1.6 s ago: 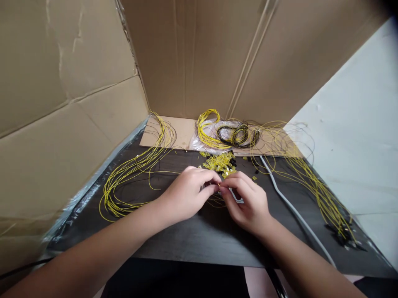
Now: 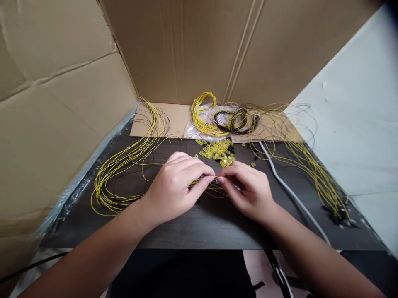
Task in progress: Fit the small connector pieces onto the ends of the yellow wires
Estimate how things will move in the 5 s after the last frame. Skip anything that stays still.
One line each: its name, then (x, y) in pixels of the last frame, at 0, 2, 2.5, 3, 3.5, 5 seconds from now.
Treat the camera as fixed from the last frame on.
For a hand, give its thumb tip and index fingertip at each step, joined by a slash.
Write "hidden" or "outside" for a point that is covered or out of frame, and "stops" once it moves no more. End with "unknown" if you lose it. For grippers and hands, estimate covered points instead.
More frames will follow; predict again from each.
thin yellow wire: (213, 177) (214, 172) (206, 170) (211, 171) (213, 179) (208, 173)
left hand: (211, 178)/(213, 178) (207, 174)/(207, 175) (204, 172)/(206, 173) (207, 174)/(210, 173) (207, 177)/(211, 179) (207, 175)/(210, 175)
right hand: (221, 180)/(219, 181) (212, 205)/(196, 193) (212, 175)/(211, 174) (217, 175)/(214, 176) (218, 181)/(217, 182) (216, 177)/(212, 176)

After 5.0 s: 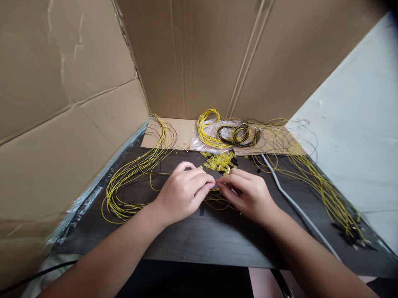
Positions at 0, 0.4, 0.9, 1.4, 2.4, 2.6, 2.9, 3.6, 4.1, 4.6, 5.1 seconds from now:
thin yellow wire: (213, 183) (214, 184) (215, 187) (214, 181) (216, 188) (215, 191) (219, 187) stops
small black connector piece: (216, 182) (217, 184) (217, 187) hidden hidden hidden (220, 188) (218, 190) stops
left hand: (212, 185)/(215, 185) (215, 187)/(215, 185) (213, 187)/(215, 188) (214, 182)/(215, 185) (212, 188)/(215, 194) (212, 190)/(214, 198) (215, 186)/(216, 189) stops
right hand: (221, 187)/(217, 186) (221, 188)/(220, 189) (221, 190)/(219, 190) (223, 189)/(220, 182) (224, 193)/(220, 194) (222, 194)/(221, 196) (227, 193)/(225, 195) (231, 197)/(230, 201) stops

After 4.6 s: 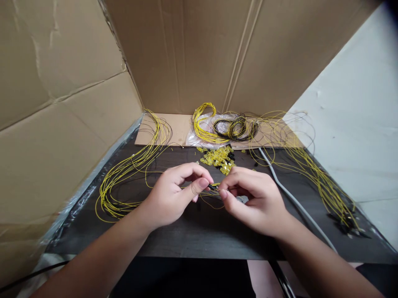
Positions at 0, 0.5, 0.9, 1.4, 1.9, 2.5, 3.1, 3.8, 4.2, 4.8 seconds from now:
left hand: (210, 180)/(210, 185) (210, 179)/(211, 184) (213, 179)/(212, 183) (212, 176)/(210, 180) (209, 176)/(208, 179) (210, 180)/(210, 183) (210, 180)/(210, 183) (208, 179)/(210, 180) (211, 189)/(216, 185) (213, 187)/(215, 187)
right hand: (223, 195)/(223, 197) (223, 193)/(224, 197) (221, 192)/(223, 197) (222, 193)/(222, 196) (222, 196)/(222, 196) (223, 197)/(222, 196) (221, 195)/(222, 195) (219, 186)/(222, 190) stops

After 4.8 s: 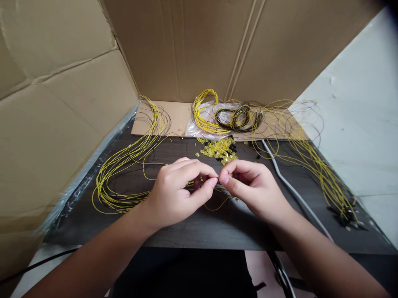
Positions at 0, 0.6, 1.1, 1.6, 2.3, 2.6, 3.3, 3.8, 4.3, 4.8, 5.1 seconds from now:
left hand: (213, 181)/(216, 181) (211, 180)/(214, 181) (211, 178)/(216, 178) (213, 181)/(217, 181) (213, 183)/(217, 182) (211, 183)/(215, 186) (207, 175)/(211, 178) (205, 177)/(210, 175) (204, 181)/(211, 180) (211, 189)/(213, 193) (213, 188)/(215, 188)
right hand: (220, 178)/(221, 185) (219, 177)/(221, 184) (220, 179)/(223, 186) (221, 178)/(224, 186) (218, 180)/(223, 189) (219, 180)/(221, 184) (220, 187)/(216, 176) (218, 182)/(216, 180) (218, 182)/(214, 178) (222, 188)/(220, 190) (223, 188)/(223, 190)

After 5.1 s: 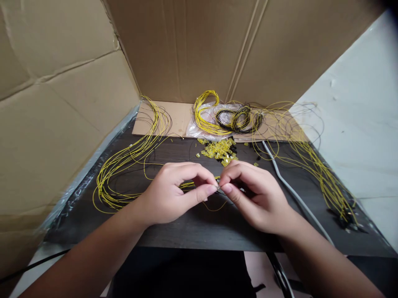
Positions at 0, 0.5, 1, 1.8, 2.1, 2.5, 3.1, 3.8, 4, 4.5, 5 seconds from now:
small black connector piece: (218, 188) (214, 182) (215, 181) (214, 181) (209, 178) (212, 178) (210, 179) (210, 180) (210, 180) (211, 180) (214, 182)
left hand: (213, 189)/(216, 189) (213, 177)/(212, 175) (213, 180)/(214, 172) (212, 188)/(216, 176) (210, 187)/(212, 174) (210, 184)/(213, 175) (209, 187)/(213, 175) (211, 189)/(211, 174) (212, 187)/(210, 169) (212, 187)/(211, 173) (213, 190)/(212, 181)
right hand: (224, 189)/(224, 191) (227, 189)/(228, 193) (225, 186)/(222, 187) (222, 188)/(224, 178) (226, 187)/(224, 177) (224, 181)/(225, 182) (222, 183)/(222, 184) (220, 181)/(222, 185) (221, 183)/(223, 186) (226, 187)/(222, 188) (223, 191)/(219, 192)

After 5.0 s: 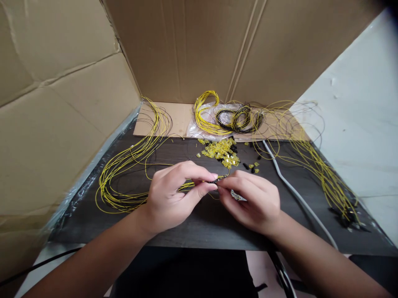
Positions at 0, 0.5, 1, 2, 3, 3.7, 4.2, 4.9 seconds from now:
thin yellow wire: (220, 177) (220, 179) (223, 178) (222, 180) (223, 180) (220, 182) (222, 187) (224, 187)
right hand: (224, 190)/(219, 192) (222, 189)/(223, 191) (226, 187)/(228, 186) (227, 183)/(227, 185) (227, 188)/(226, 188) (225, 189)/(222, 189) (225, 195)/(222, 193) (225, 191)/(224, 190)

